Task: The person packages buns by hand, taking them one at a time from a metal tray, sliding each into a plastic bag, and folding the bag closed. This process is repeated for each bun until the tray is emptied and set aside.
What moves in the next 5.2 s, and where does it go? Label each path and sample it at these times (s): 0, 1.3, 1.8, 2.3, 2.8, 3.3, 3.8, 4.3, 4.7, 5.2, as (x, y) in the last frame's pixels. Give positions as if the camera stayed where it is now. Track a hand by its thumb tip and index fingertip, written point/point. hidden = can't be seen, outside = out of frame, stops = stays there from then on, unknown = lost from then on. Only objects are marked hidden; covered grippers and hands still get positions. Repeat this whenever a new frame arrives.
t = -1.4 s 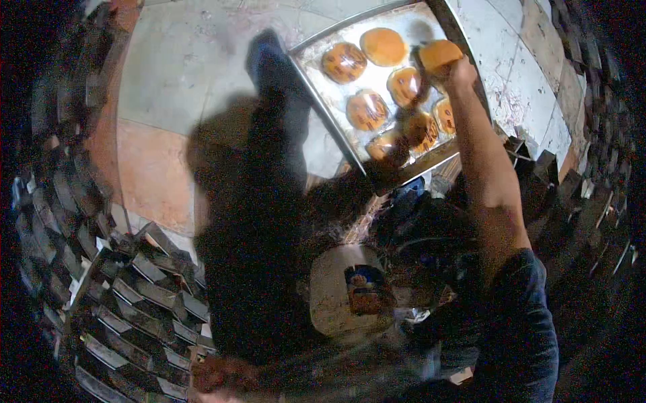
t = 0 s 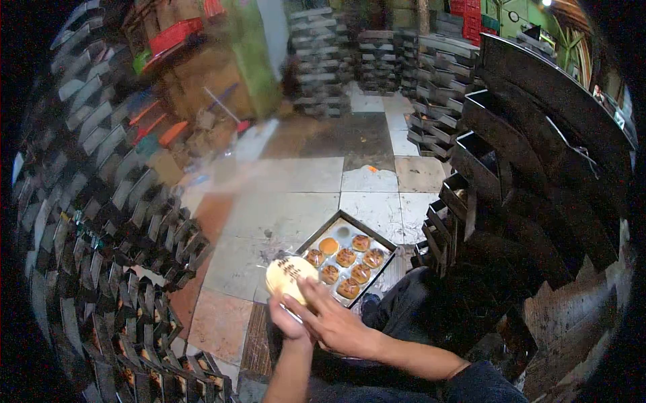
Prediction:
round golden bun: (291, 279) (275, 275) (274, 279) (309, 321) (303, 327) (310, 331) (299, 353) (325, 277) (339, 232) (339, 232)
clear plastic bag: (289, 274) (274, 274) (274, 279) (311, 321) (307, 325) (310, 331) (292, 352) (322, 277) (339, 232) (339, 232)
left hand: (269, 291)/(281, 269) (262, 292)/(282, 279) (263, 288)/(288, 278) (289, 315)/(293, 305) (251, 320)/(249, 318) (259, 323)/(256, 320) (249, 322)/(250, 325) (345, 324)/(331, 312) (353, 328)/(354, 329) (358, 338)/(356, 322)
right hand: (311, 327)/(288, 301) (286, 391)/(293, 383) (304, 400)/(305, 387) (320, 308)/(320, 303) (293, 299)/(293, 296) (295, 285)/(301, 294) (289, 328)/(279, 307) (355, 234)/(362, 232) (364, 326)/(362, 323) (376, 313)/(376, 307)

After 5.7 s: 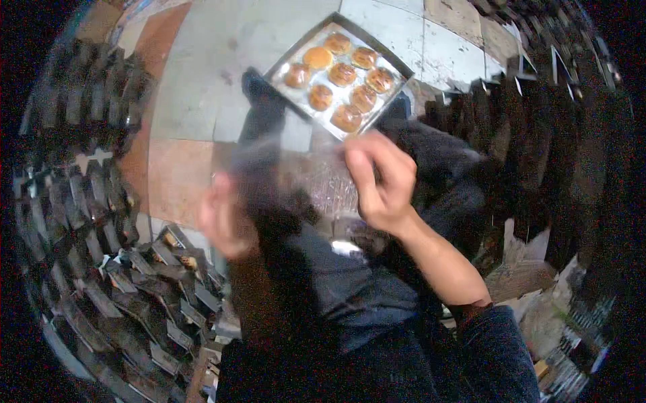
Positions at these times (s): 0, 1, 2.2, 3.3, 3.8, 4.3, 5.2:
round golden bun: (318, 58) (334, 48) outside (347, 325) (293, 239) (301, 255) (314, 266)
clear plastic bag: (293, 176) (264, 132) outside (323, 266) (236, 214) (187, 215) (225, 244)
left hand: (221, 182)/(227, 175) (194, 158)/(206, 162) outside/(119, 379) (266, 331)/(345, 203) (231, 225)/(262, 161) (228, 269)/(248, 170) (269, 297)/(293, 199)
right hand: (348, 152)/(345, 146) (360, 22)/(346, 30) (373, 396)/outside (458, 199)/(448, 109) (361, 295)/(323, 284) (338, 308)/(303, 305) (365, 306)/(317, 309)

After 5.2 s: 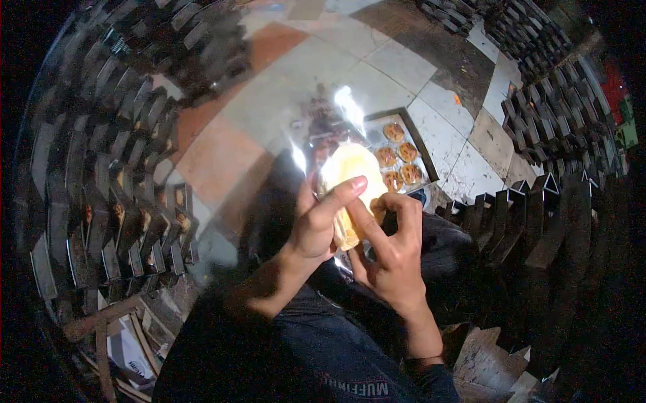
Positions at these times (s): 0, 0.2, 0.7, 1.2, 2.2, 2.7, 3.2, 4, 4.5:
round golden bun: (352, 191) (352, 194) (388, 163) (336, 152) (349, 219) (303, 183) (308, 206) (371, 125) (374, 128)
clear plastic bag: (333, 146) (336, 146) (344, 105) (335, 157) (350, 216) (302, 185) (310, 207) (371, 125) (374, 128)
left hand: (343, 169)/(363, 154) (334, 168)/(357, 151) (392, 203)/(375, 129) (310, 143)/(343, 132) (317, 198)/(315, 186) (269, 194)/(267, 186) (269, 214)/(266, 215) (296, 179)/(289, 179) (303, 165)/(297, 167)
right hand: (361, 242)/(353, 195) (358, 241)/(359, 190) (382, 225)/(387, 191) (357, 250)/(346, 209) (378, 200)/(380, 194) (332, 189)/(336, 183) (340, 214)/(339, 227) (391, 143)/(401, 144) (380, 204)/(377, 205)

